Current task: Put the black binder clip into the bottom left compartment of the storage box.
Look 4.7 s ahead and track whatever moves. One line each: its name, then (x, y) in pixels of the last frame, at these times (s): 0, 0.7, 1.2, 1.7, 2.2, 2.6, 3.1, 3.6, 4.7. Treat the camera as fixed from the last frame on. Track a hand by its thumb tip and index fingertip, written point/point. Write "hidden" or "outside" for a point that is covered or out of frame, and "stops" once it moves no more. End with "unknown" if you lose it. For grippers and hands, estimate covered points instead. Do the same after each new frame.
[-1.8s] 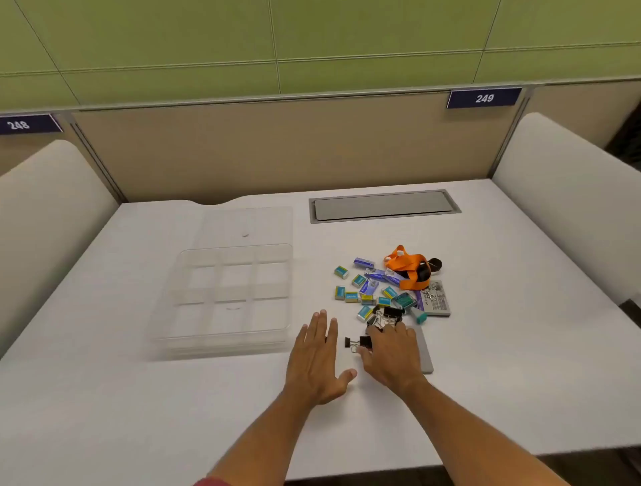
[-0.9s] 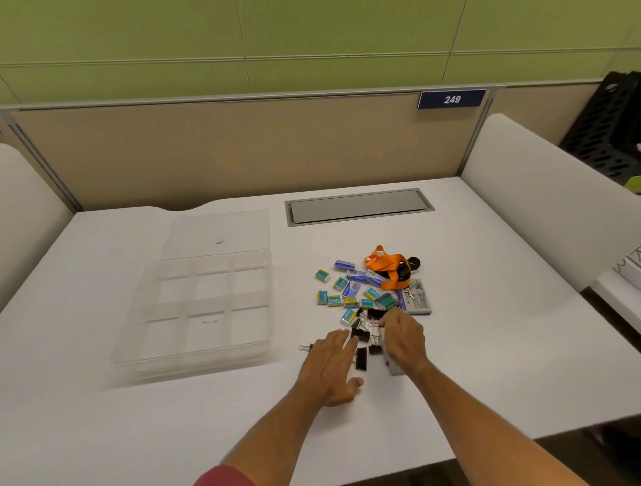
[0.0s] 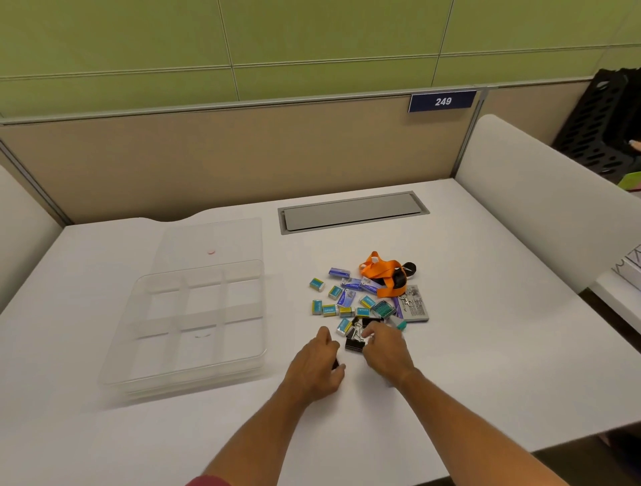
bunch of large black binder clips: (369, 336) (352, 338) (395, 332) (406, 320) (409, 322) (409, 320) (397, 322) (389, 317) (361, 326)
bunch of black binder clips: (356, 337) (356, 337) (356, 337) (363, 320) (370, 303) (375, 291) (345, 298) (344, 311) (317, 322)
left hand: (347, 363)/(337, 348) (318, 340)/(317, 340) (354, 330)/(351, 329) (383, 315)/(368, 305) (383, 314)/(366, 299) (369, 289)/(368, 285) (348, 297)/(344, 299) (335, 308)/(342, 316) (309, 310)/(316, 320)
right hand: (370, 345)/(364, 334) (345, 337)/(363, 327) (388, 328)/(393, 340) (399, 316)/(405, 321) (399, 316)/(404, 318) (400, 317)/(406, 321) (387, 318)/(393, 326) (378, 313)/(380, 314) (354, 329)/(349, 331)

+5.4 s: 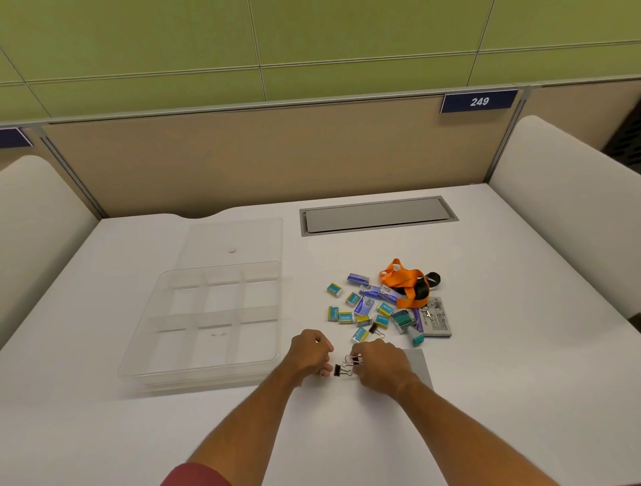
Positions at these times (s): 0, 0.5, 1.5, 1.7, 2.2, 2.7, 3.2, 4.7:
bunch of large black binder clips: (357, 359) (366, 352) (310, 317) (279, 318) (225, 324) (209, 326) (179, 323) (163, 350)
bunch of black binder clips: (319, 342) (338, 372) (285, 340) (241, 336) (162, 319) (165, 335) (169, 351) (169, 351)
left hand: (318, 347)/(330, 352) (332, 376)/(335, 360) (285, 336)/(275, 341) (239, 332)/(231, 334) (165, 323)/(161, 324) (166, 339)/(162, 334) (146, 337)/(147, 317) (156, 346)/(147, 308)
right hand: (354, 366)/(353, 352) (360, 352)/(364, 349) (311, 320)/(311, 327) (280, 323)/(279, 329) (223, 329)/(221, 335) (206, 330)/(203, 337) (180, 327)/(180, 330) (166, 352)/(180, 307)

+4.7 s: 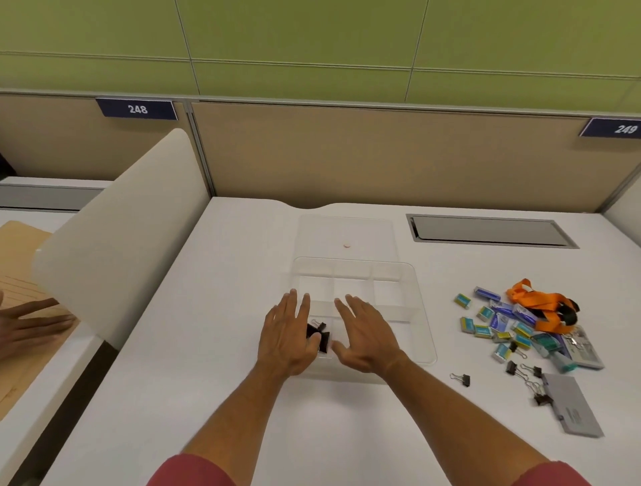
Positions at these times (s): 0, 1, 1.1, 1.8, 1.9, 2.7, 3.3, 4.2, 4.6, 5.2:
small black binder clip: (465, 380) (465, 380) (465, 380) (477, 390) (478, 391) hidden hidden hidden hidden hidden
small black binder clip: hidden hidden hidden hidden hidden (552, 400) (552, 400) (552, 400) (552, 400) (539, 394)
bunch of small black binder clips: (537, 372) (537, 372) (537, 372) (537, 372) (544, 398) (543, 383) (545, 378) (548, 370) (557, 358) (525, 351)
left hand: (320, 330)/(307, 291) (482, 383)/(469, 333) (487, 390)/(477, 340) (472, 390)/(477, 384) (479, 390)/(477, 382) (512, 378)/(510, 384) (521, 376)/(510, 359) (517, 371)/(511, 383) (538, 388)/(527, 393) (543, 400)/(517, 398)
right hand: (332, 338)/(341, 295) (496, 385)/(513, 340) (506, 390)/(523, 345) (554, 414)/(547, 382) (552, 413)/(545, 385) (551, 392)/(539, 368) (573, 363)/(582, 375) (546, 367)/(552, 369) (561, 362)/(551, 354) (542, 352)/(532, 356)

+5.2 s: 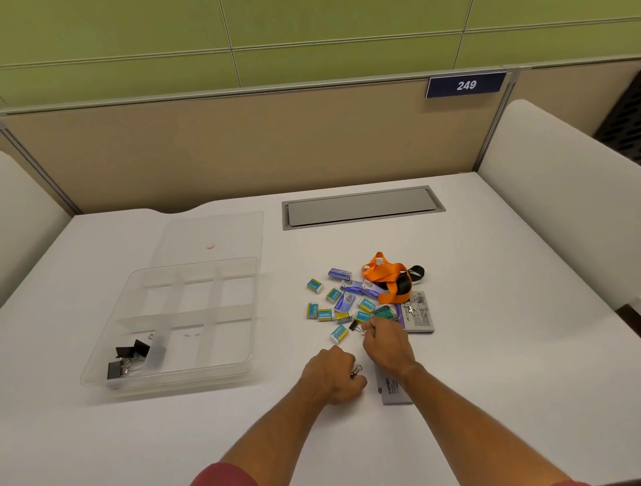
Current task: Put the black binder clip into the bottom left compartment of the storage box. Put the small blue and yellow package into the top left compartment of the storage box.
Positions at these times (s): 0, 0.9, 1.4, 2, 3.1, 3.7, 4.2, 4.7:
small black binder clip: (356, 371) (317, 350) (241, 340) (115, 342) hidden hidden hidden hidden
bunch of small black binder clips: (360, 327) (357, 330) (297, 310) (213, 319) (128, 351) (134, 351) stops
left hand: (362, 375)/(345, 376) (328, 347)/(310, 353) (245, 337)/(224, 348) (124, 338)/(114, 348) (90, 361)/(84, 320) (119, 358)/(109, 311) (194, 350)/(187, 301) (270, 339)/(261, 293)
right hand: (369, 327)/(364, 331) (344, 330)/(356, 338) (283, 310)/(287, 325) (201, 323)/(205, 335) (116, 364)/(113, 336) (126, 360)/(143, 312) (208, 348)/(239, 303) (286, 332)/(314, 295)

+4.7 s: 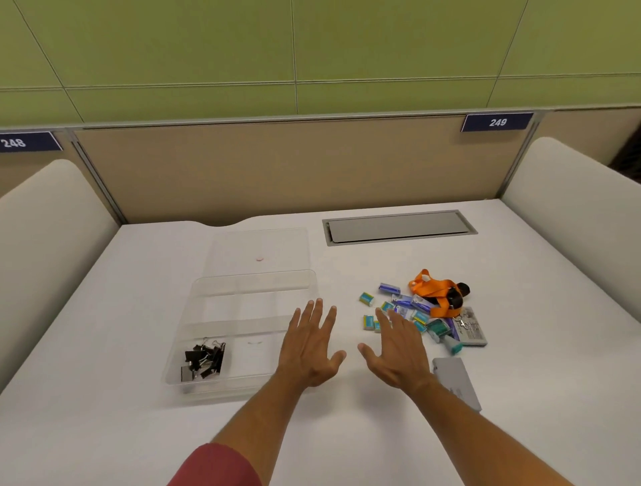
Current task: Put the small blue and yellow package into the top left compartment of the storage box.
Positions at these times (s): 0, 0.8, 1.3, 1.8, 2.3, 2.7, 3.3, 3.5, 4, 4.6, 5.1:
bunch of blue and yellow packages: (382, 326) (382, 326) (382, 326) (382, 326) (379, 329) (400, 318) (395, 308) (388, 309) (383, 304) (390, 300) (393, 295)
left hand: (345, 346)/(333, 302) (394, 354)/(379, 318) (399, 358)/(399, 343) (370, 326)/(367, 325) (348, 324)/(358, 307) (379, 327)/(367, 307) (375, 319)/(360, 315) (369, 310)/(360, 309) (363, 299)/(361, 295) (376, 302)/(362, 292) (369, 301)/(351, 290)
right hand: (359, 340)/(379, 306) (400, 332)/(399, 317) (426, 316)/(419, 305) (394, 318)/(392, 320) (375, 331)/(381, 316) (388, 313)/(400, 320) (393, 300)/(393, 302) (390, 306)/(390, 300) (378, 305)/(388, 295) (377, 297)/(395, 287) (384, 297)/(393, 289)

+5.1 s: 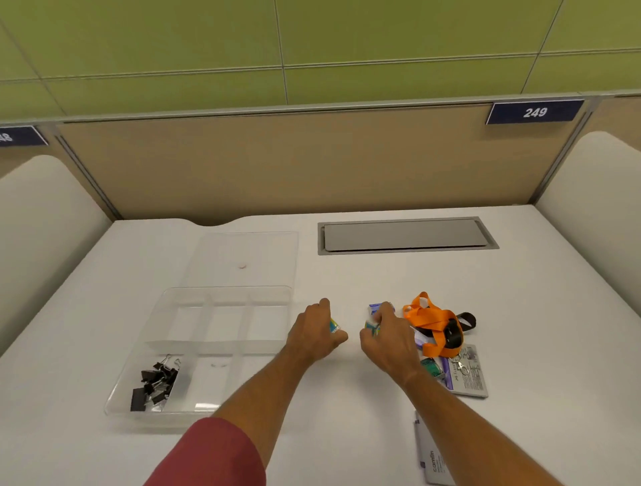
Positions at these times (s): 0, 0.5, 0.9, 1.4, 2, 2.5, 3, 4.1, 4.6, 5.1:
small blue and yellow package: (334, 326) (262, 326) (225, 323) (188, 321) stops
bunch of blue and yellow packages: (373, 327) (317, 320) (262, 317) (229, 315) (197, 304) (179, 318) (189, 315) stops
left hand: (344, 331)/(325, 315) (271, 330)/(259, 317) (196, 331)/(192, 318) (175, 324)/(181, 311) (165, 309)/(167, 282) (139, 310)/(142, 287) (153, 320)/(147, 288) (303, 365)/(294, 316) (375, 383)/(363, 332) (409, 384)/(401, 349)
right hand: (361, 328)/(373, 320) (304, 320)/(310, 317) (242, 319)/(253, 312) (206, 315)/(215, 309) (178, 312)/(179, 296) (149, 328)/(163, 303) (165, 324)/(184, 291) (309, 372)/(340, 327) (384, 382)/(408, 338) (413, 386)/(419, 337)

